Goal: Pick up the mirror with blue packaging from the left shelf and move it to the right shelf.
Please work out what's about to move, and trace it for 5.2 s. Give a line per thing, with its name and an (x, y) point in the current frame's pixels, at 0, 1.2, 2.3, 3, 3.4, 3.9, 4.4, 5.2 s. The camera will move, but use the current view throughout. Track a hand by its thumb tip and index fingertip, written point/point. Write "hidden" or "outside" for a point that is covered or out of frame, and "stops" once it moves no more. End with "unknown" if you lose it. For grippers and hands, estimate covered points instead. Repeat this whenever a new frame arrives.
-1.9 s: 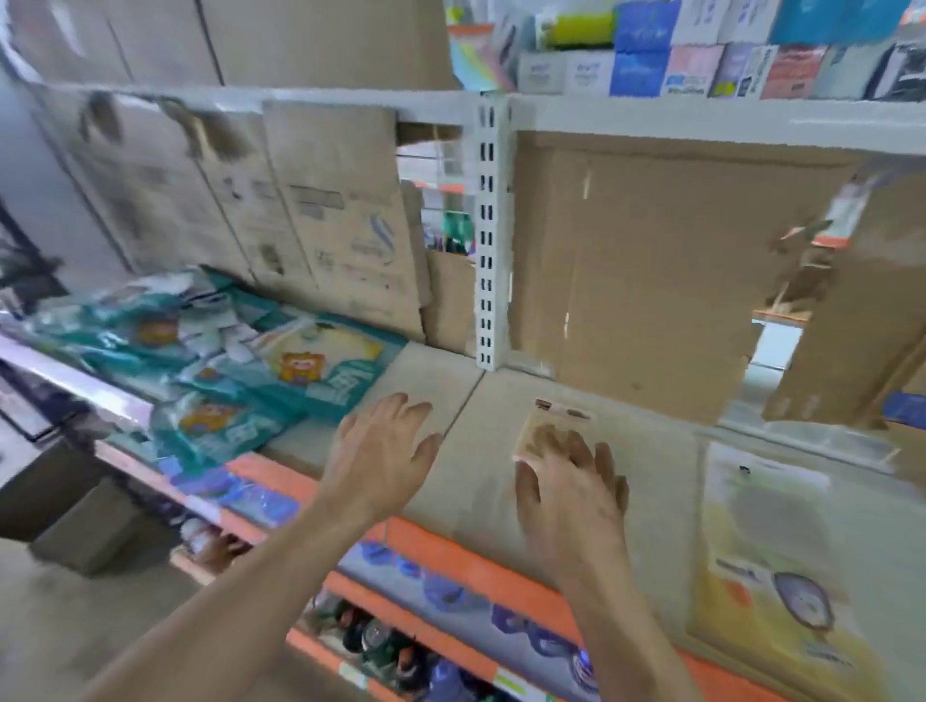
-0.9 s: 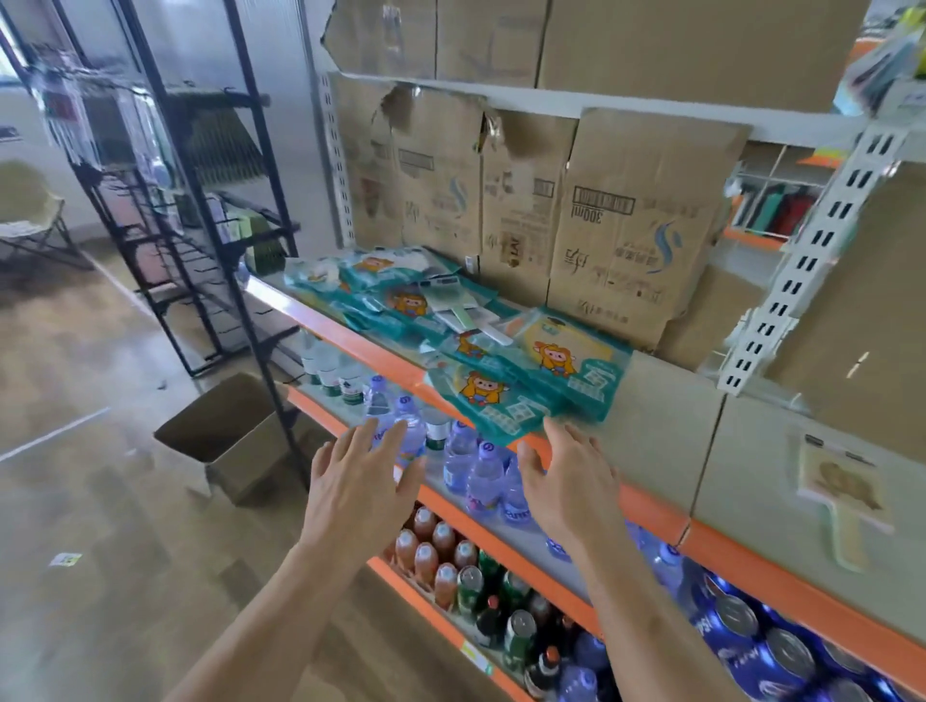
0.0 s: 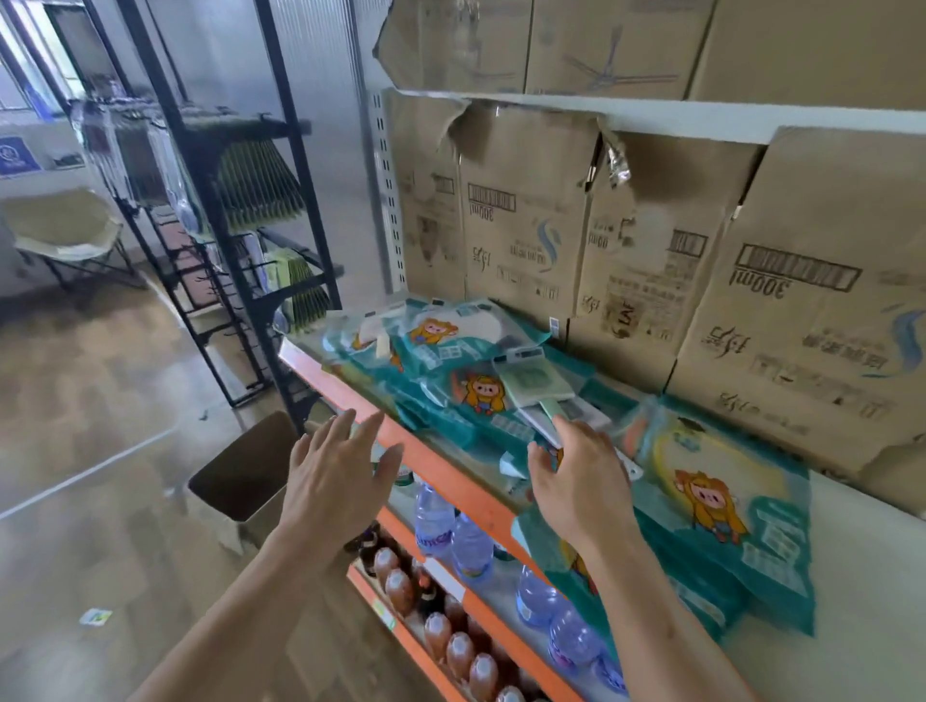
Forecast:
grey-rimmed round mirror in teal pouch: (449, 333) (454, 346) (523, 392) outside outside outside hidden hidden
left hand: (399, 442)/(378, 411) (395, 316)/(396, 317) (451, 355)/(440, 359) (568, 570)/(547, 574) outside outside outside unknown
right hand: (534, 441)/(552, 416) (536, 324)/(555, 329) (645, 404)/(626, 413) outside unknown

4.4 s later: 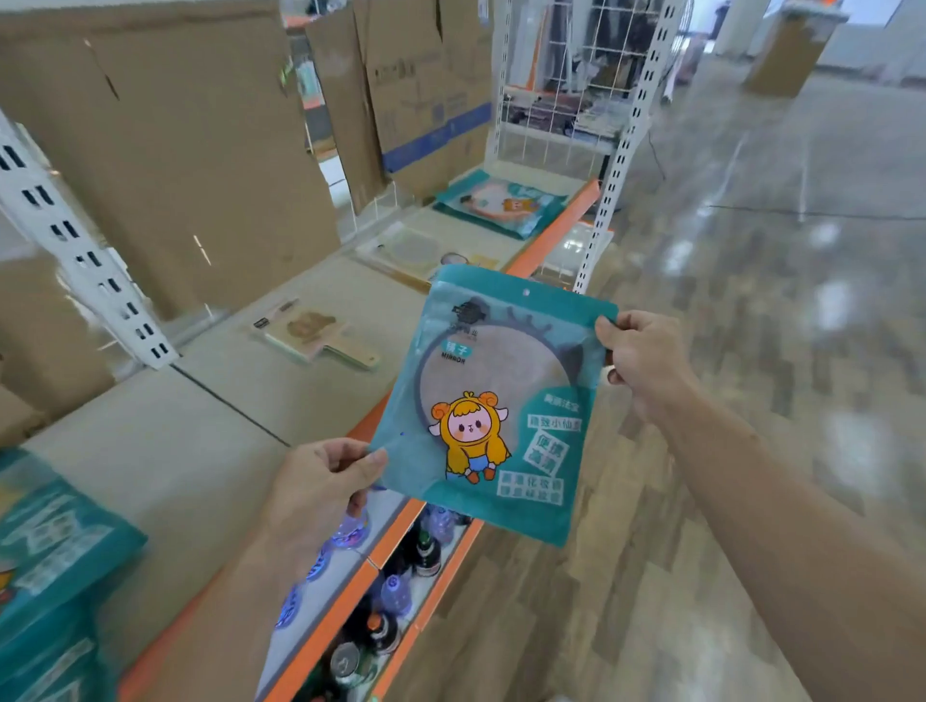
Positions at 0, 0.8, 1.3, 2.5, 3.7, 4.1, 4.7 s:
grey-rimmed round mirror in teal pouch: (495, 398) (564, 306) (536, 262) (496, 222) (488, 229) (482, 211) (482, 211)
left hand: (382, 455)/(383, 465) (514, 330)/(516, 337) (511, 285)/(513, 287) (520, 225)/(521, 223) (509, 220)/(491, 224) (484, 220)/(459, 219) (438, 323)/(400, 334)
right hand: (595, 322)/(596, 338) (644, 235)/(651, 244) (582, 194)/(588, 198) (493, 161)/(497, 161) (492, 158)/(480, 148) (489, 185)/(467, 180) (467, 263)/(438, 258)

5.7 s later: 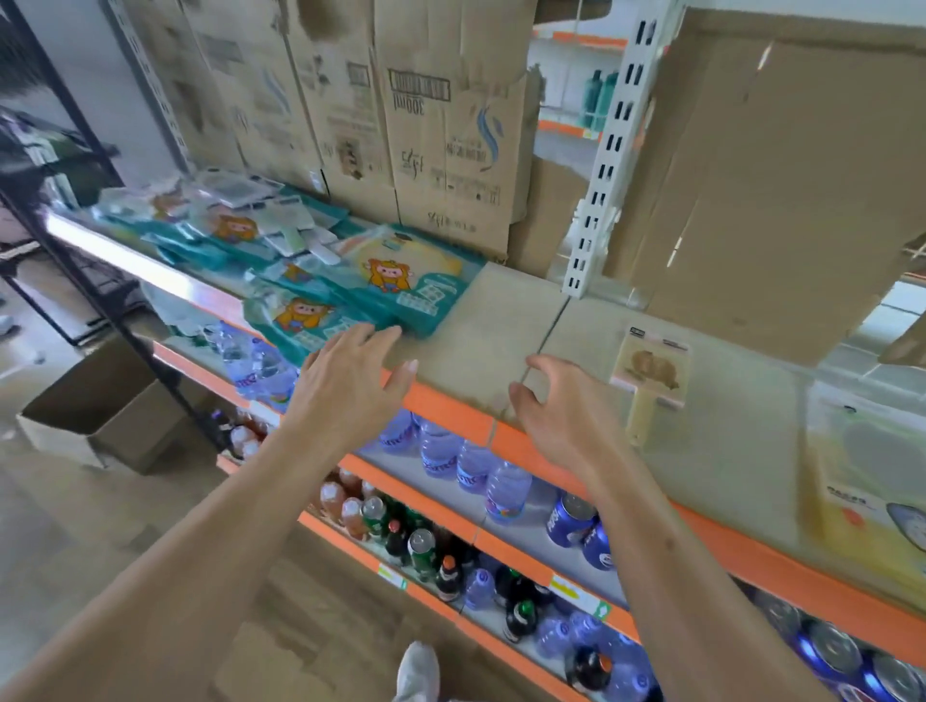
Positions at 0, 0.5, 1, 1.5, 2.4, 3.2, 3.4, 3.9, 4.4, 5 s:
yellow-rimmed round mirror in teal pouch: (405, 272) (405, 272) (405, 272) (397, 272) (409, 293) (422, 319) (429, 354) (388, 524) (451, 632) (598, 606)
left hand: (412, 359)/(393, 324) (330, 277)/(325, 251) (351, 228)/(353, 230) (381, 214)/(380, 227) (408, 223)/(408, 224) (444, 239)/(440, 239) (464, 258)/(453, 258) (488, 384)/(469, 383) (585, 477)/(562, 474) (702, 468)/(681, 461)
right hand: (516, 378)/(529, 349) (443, 313)/(458, 299) (422, 309)/(425, 310) (432, 320)/(425, 324) (451, 326)/(439, 327) (428, 389)/(408, 393) (429, 444)/(403, 447) (317, 694)/(281, 700) outside outside

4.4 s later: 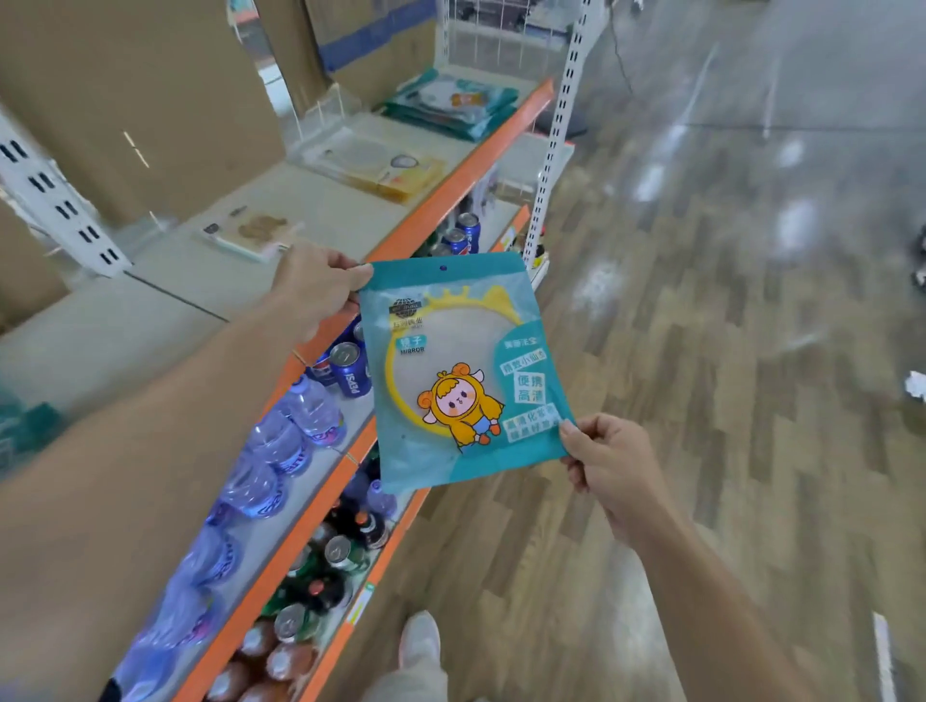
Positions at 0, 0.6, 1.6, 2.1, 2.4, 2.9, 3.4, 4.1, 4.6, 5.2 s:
yellow-rimmed round mirror in teal pouch: (460, 369) (444, 300) (498, 196) (488, 141) (476, 128) (460, 114) (451, 121) stops
left hand: (368, 267)/(363, 279) (366, 215)/(360, 221) (424, 135)/(423, 140) (418, 97)/(414, 101) (406, 91)/(403, 91) (390, 92)/(388, 93) (386, 98)/(386, 100) (385, 80)/(392, 89) (385, 94)/(384, 104) (388, 140)/(374, 140)
right hand: (561, 422)/(562, 440) (520, 341)/(517, 351) (571, 211)/(571, 217) (555, 138)/(554, 143) (541, 117)/(539, 119) (517, 86)/(518, 82) (504, 85)/(503, 94) (489, 67)/(482, 73) (454, 63)/(443, 59) (419, 84)/(404, 90)

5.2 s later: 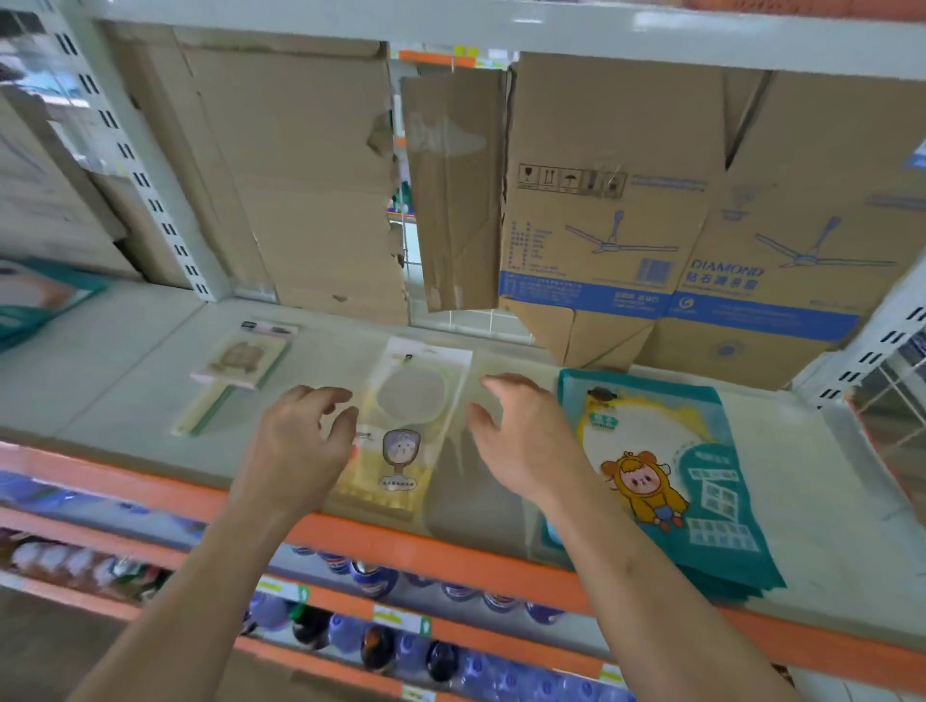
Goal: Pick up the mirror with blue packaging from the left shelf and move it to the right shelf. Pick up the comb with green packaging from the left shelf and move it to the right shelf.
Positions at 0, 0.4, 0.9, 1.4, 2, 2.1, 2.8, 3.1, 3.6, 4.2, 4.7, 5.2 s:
left hand: (347, 410)/(347, 393) (178, 469)/(178, 450) outside outside outside outside outside outside outside outside outside outside
right hand: (470, 398)/(484, 384) (311, 426)/(332, 422) (54, 499)/(104, 482) outside outside outside outside outside outside outside outside outside

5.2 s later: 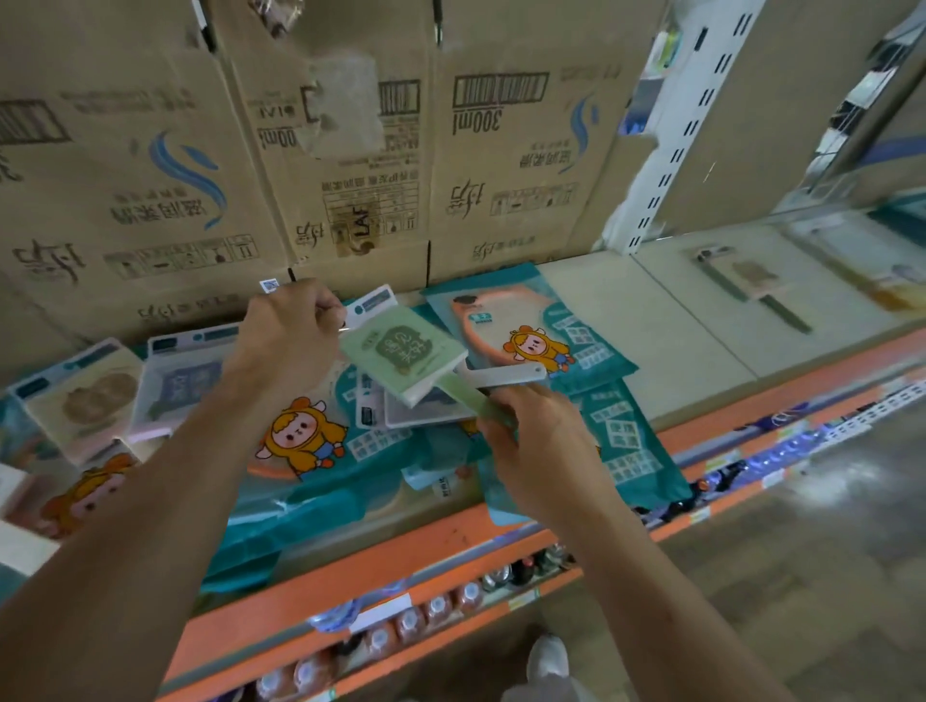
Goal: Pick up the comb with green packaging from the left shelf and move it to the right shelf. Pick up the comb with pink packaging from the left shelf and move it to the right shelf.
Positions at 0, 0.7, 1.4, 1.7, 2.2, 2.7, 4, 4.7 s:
green square paddle comb: (405, 352) (604, 305) (748, 288) (756, 286) (748, 276) (739, 277) stops
left hand: (328, 299)/(340, 311) (557, 255)/(559, 266) (706, 248)/(714, 254) (714, 253)/(722, 254) (715, 243)/(720, 244) (708, 246)/(715, 245) (536, 222)/(524, 225) (349, 352)/(354, 364)
right hand: (484, 407)/(489, 413) (694, 352)/(685, 346) (823, 333)/(819, 330) (833, 326)/(825, 327) (805, 323)/(809, 322) (794, 323)/(799, 321) (687, 284)/(685, 264) (512, 359)/(517, 357)

